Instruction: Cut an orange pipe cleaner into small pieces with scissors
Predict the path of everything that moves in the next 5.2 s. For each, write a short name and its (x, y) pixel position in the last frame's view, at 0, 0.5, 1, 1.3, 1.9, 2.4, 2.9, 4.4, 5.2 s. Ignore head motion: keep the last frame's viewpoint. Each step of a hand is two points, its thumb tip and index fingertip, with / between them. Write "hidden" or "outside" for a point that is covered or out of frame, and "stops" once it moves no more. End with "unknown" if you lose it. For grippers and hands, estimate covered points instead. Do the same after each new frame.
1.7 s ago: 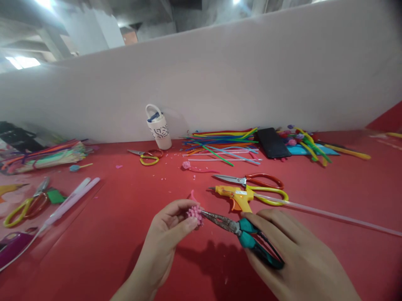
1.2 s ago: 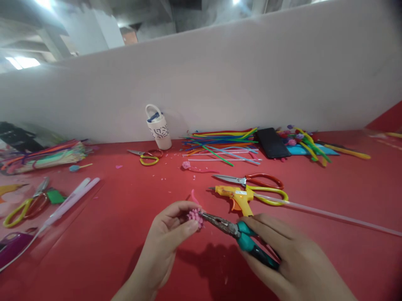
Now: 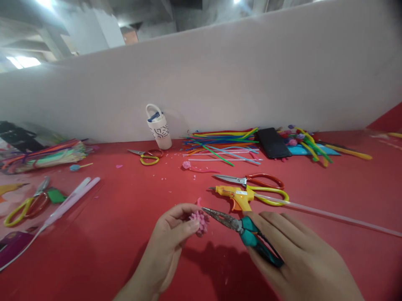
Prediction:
pink pipe cleaner flower: (199, 222) (196, 218) (197, 220) (197, 220) (198, 222) (197, 217) (195, 213) stops
left hand: (200, 220)/(201, 212) (197, 218)/(198, 209) (199, 219)/(200, 210) (199, 219)/(200, 211) (197, 217)/(200, 213) (197, 217)/(198, 205) (195, 214)/(197, 202) (191, 211)/(192, 200) (191, 212)/(191, 201)
right hand: (255, 236)/(244, 219) (255, 238)/(244, 223) (256, 240)/(245, 223) (254, 238)/(243, 219) (263, 235)/(247, 215) (254, 233)/(246, 214) (257, 234)/(251, 211) (252, 243)/(246, 250) (256, 243)/(246, 244)

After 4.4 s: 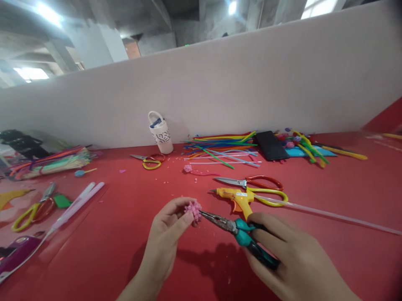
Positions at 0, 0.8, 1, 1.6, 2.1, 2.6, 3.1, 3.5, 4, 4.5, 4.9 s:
teal-handled needle-nose pliers: (239, 229) (239, 228) (239, 228) (240, 228) (245, 223) (240, 229) (239, 230) (238, 229) stops
left hand: (194, 211)/(194, 201) (193, 212)/(193, 202) (194, 214)/(195, 204) (196, 215)/(198, 208) (189, 211)/(192, 203) (195, 214)/(196, 207) (196, 214)/(197, 210) (195, 214)/(197, 210) (190, 211)/(190, 201) (193, 215)/(194, 204) (197, 217)/(197, 207)
right hand: (252, 241)/(247, 248) (256, 241)/(247, 242) (255, 240)/(245, 238) (257, 241)/(250, 242) (256, 235)/(249, 235) (253, 238)/(250, 245) (255, 239)/(249, 244) (257, 242)/(250, 242) (252, 237)/(247, 240) (251, 236)/(246, 243) (255, 239)/(249, 245)

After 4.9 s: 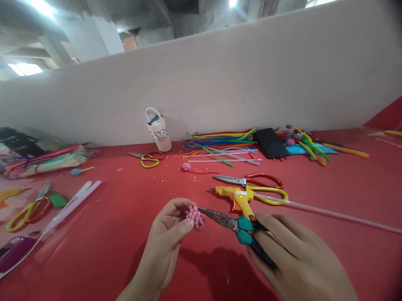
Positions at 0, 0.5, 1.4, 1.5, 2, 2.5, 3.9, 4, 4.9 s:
pink pipe cleaner flower: (195, 217) (192, 211) (194, 214) (194, 215) (190, 209) (193, 211) (194, 214) (194, 214) (191, 209)
left hand: (195, 218)/(195, 207) (191, 216)/(190, 202) (195, 217)/(194, 206) (194, 217)/(193, 206) (188, 212)/(187, 201) (193, 214)/(191, 202) (194, 214)/(193, 205) (194, 215)/(193, 205) (187, 210)/(187, 197)
right hand: (255, 240)/(249, 245) (258, 235)/(253, 235) (255, 241)/(248, 246) (257, 244)/(250, 244) (255, 238)/(249, 240) (252, 242)/(243, 239) (254, 240)/(245, 240) (255, 239)/(245, 242) (256, 239)/(250, 243)

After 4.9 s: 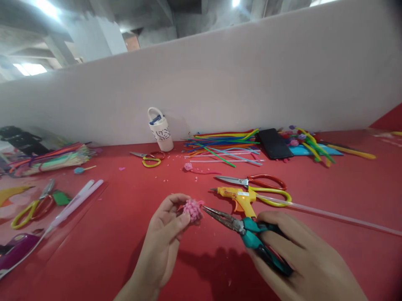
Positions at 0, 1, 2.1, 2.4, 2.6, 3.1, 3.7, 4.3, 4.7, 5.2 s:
pink pipe cleaner flower: (193, 210) (197, 215) (198, 214) (193, 209) (195, 211) (198, 215) (199, 217) (194, 211) (197, 217) (198, 217)
left hand: (189, 210)/(189, 198) (198, 218)/(196, 207) (195, 214)/(195, 204) (193, 211)/(191, 200) (195, 214)/(194, 203) (198, 217)/(197, 207) (200, 216)/(198, 209) (194, 210)/(192, 203) (197, 215)/(195, 206) (197, 214)/(196, 206)
right hand: (259, 241)/(252, 245) (261, 250)/(251, 246) (258, 241)/(249, 245) (257, 242)/(250, 246) (258, 242)/(249, 244) (259, 242)/(248, 246) (257, 248)/(249, 245) (258, 240)/(252, 240) stops

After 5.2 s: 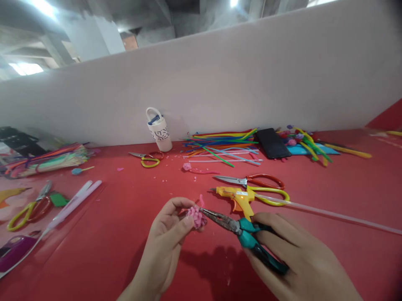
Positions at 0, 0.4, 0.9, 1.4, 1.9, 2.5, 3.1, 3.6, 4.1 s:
pink pipe cleaner flower: (197, 217) (197, 218) (193, 215) (191, 212) (193, 215) (194, 216) (192, 207) (196, 211) (196, 215)
left hand: (196, 214)/(195, 206) (195, 214)/(194, 206) (190, 211)/(191, 204) (188, 210)/(190, 202) (191, 213)/(192, 205) (196, 213)/(192, 205) (187, 207)/(188, 200) (192, 210)/(194, 202) (199, 215)/(195, 203)
right hand: (256, 240)/(246, 240) (257, 240)/(248, 244) (257, 243)/(254, 240) (251, 243)/(245, 244) (256, 242)/(248, 248) (255, 246)/(250, 243) stops

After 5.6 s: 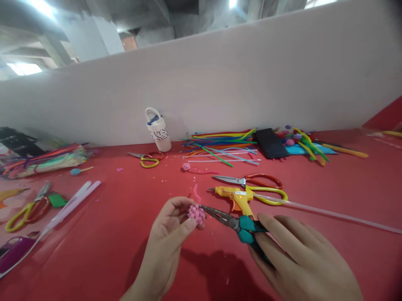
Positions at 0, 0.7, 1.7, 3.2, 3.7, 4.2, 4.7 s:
pink pipe cleaner flower: (197, 215) (192, 211) (192, 206) (193, 209) stops
left hand: (197, 215)/(195, 206) (190, 213)/(189, 201) (188, 209)/(188, 194) (195, 215)/(191, 202) (199, 218)/(194, 204) stops

